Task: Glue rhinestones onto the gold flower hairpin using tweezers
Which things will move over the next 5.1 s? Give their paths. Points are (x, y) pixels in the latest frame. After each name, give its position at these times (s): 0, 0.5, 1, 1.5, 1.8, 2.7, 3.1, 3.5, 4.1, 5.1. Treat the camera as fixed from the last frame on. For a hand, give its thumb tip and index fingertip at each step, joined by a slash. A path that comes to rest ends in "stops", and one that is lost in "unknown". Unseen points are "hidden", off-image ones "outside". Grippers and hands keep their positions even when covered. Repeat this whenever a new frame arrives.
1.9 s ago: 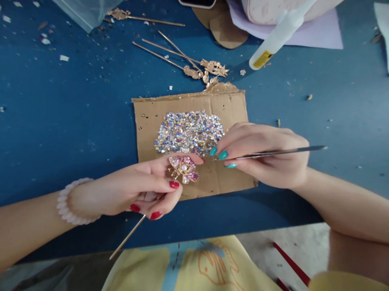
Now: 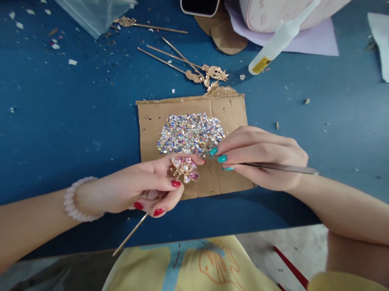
metal tweezers: (264, 165) (266, 169) (238, 197) (233, 221) (233, 224) (220, 231) stops
left hand: (180, 182)/(201, 161) (186, 186)/(162, 206) (191, 188)/(188, 192) (194, 197)/(191, 189) (193, 203)/(194, 190) (191, 210)/(194, 195) (191, 217)/(193, 200) (184, 229)/(194, 203) (179, 230)/(183, 219) (185, 229)/(181, 216)
right hand: (228, 166)/(222, 168) (227, 172)/(225, 170) (227, 204)/(223, 210) (214, 221)/(213, 230) (214, 226)/(213, 231) (208, 234)/(213, 237) (208, 239)/(211, 240) (207, 239)/(212, 242) (207, 245)/(215, 248) (208, 243)/(214, 246)

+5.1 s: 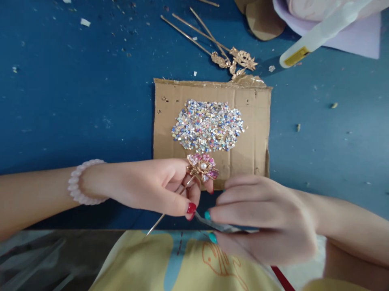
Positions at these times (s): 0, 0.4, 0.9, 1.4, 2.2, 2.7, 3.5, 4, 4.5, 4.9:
gold hairpin with pink rhinestone flower: (202, 167) (203, 167) (204, 169) (204, 170) (204, 169) (203, 168) (202, 167) (202, 166) (201, 163) (198, 159)
metal tweezers: (230, 229) (230, 229) (229, 229) (229, 230) (230, 228) (230, 228) (231, 227) (231, 226) (227, 222) (228, 219)
left hand: (197, 221)/(193, 207) (197, 217)/(196, 204) (197, 217)/(197, 208) (191, 218)/(199, 208) (189, 215)/(198, 208) (191, 210)/(199, 205) (190, 217)/(197, 206) (192, 218)/(203, 204) (195, 214)/(196, 202) (195, 209)/(194, 199)
right hand: (216, 236)/(223, 240) (216, 235)/(222, 242) (215, 239)/(219, 241) (216, 235)/(219, 239) (215, 232)/(228, 239) (223, 243)/(215, 241) (221, 240)/(221, 241) (224, 239)/(223, 239) (223, 235)/(220, 234) (223, 230)/(220, 230)

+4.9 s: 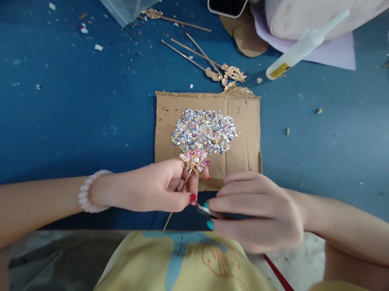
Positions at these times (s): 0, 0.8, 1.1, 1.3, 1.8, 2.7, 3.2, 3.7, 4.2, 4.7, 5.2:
gold hairpin with pink rhinestone flower: (195, 161) (186, 148) (183, 140) (185, 144) (186, 142) (189, 144) (184, 147) (185, 148) stops
metal tweezers: (224, 216) (223, 202) (223, 200) (219, 199) (239, 170) (240, 155) stops
left hand: (194, 207)/(192, 197) (195, 182)/(199, 170) (193, 167)/(196, 167) (186, 179)/(197, 173) (179, 175)/(201, 164) (185, 178)/(204, 171) (187, 179)/(179, 173) (185, 178)/(177, 173) (186, 178)/(178, 173) (187, 175)/(180, 174) (197, 185)/(185, 177)
right hand: (220, 227)/(216, 226) (221, 207)/(212, 206) (220, 210)/(217, 212) (252, 218)/(224, 218) (239, 180)/(227, 173) (224, 168)/(226, 162) (226, 169)/(225, 163) (225, 169)/(222, 165) stops

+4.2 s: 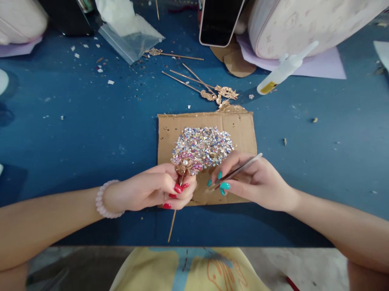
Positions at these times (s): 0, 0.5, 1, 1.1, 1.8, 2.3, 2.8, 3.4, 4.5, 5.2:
metal tweezers: (236, 171) (235, 172) (235, 173) (236, 172) (235, 172) (235, 173) (236, 173) (236, 174) (245, 173) (244, 173)
left hand: (186, 193)/(178, 189) (187, 191)/(179, 190) (196, 200)/(184, 193) (196, 200)/(184, 193) (198, 200)/(181, 194) (198, 199)/(183, 194) (197, 199)/(183, 194) (197, 200)/(182, 194) (200, 198)/(184, 192) (202, 199)/(185, 193)

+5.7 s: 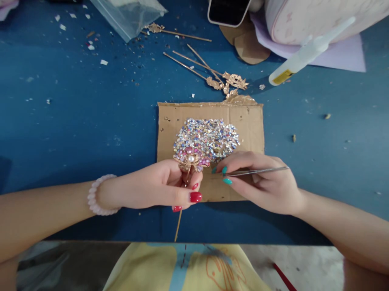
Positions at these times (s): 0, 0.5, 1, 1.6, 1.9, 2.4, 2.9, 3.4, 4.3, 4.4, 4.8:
gold hairpin with pink rhinestone flower: (191, 160) (191, 159) (190, 159) (189, 157) (189, 158) (189, 158) (189, 158) (189, 157) (186, 152) stops
metal tweezers: (252, 171) (252, 173) (252, 170) (252, 166) (251, 168) (246, 170) (250, 164) stops
left hand: (204, 197)/(187, 191) (206, 196)/(185, 190) (202, 193)/(187, 189) (196, 190)/(183, 185) (196, 188)/(184, 186) (196, 186)/(186, 185) (194, 185)/(187, 185) (194, 186)/(190, 185) (186, 181)/(179, 177) stops
right hand: (223, 176)/(224, 176) (225, 173)/(225, 176) (226, 172)/(225, 175) (228, 171)/(227, 173) (227, 171)/(225, 173) (227, 168)/(224, 173) (230, 163)/(225, 166) (230, 159)/(227, 164) (229, 162)/(226, 165) stops

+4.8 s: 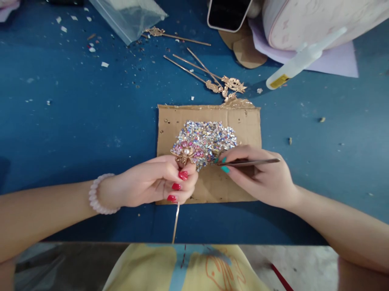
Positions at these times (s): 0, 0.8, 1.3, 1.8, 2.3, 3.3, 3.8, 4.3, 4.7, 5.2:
gold hairpin with pink rhinestone flower: (186, 153) (186, 153) (180, 149) (178, 148) (179, 146) (182, 147) stops
metal tweezers: (247, 163) (247, 163) (247, 163) (247, 163) (247, 163) (243, 162) (243, 163) (245, 161) (246, 158) (247, 154)
left hand: (183, 182)/(177, 180) (184, 184)/(179, 177) (174, 187)/(167, 172) (177, 188)/(166, 172) (177, 189)/(166, 170) (178, 186)/(174, 174) (178, 185)/(175, 173) (178, 186)/(175, 173) (179, 185)/(175, 174) (180, 183)/(176, 174)
right hand: (227, 164)/(224, 166) (227, 165)/(224, 167) (226, 165)/(224, 167) (225, 165)/(224, 167) (225, 165)/(223, 166) (224, 162)/(221, 165) (225, 162)/(222, 166) (226, 160)/(222, 165) (229, 157)/(224, 161) (230, 152)/(225, 155)

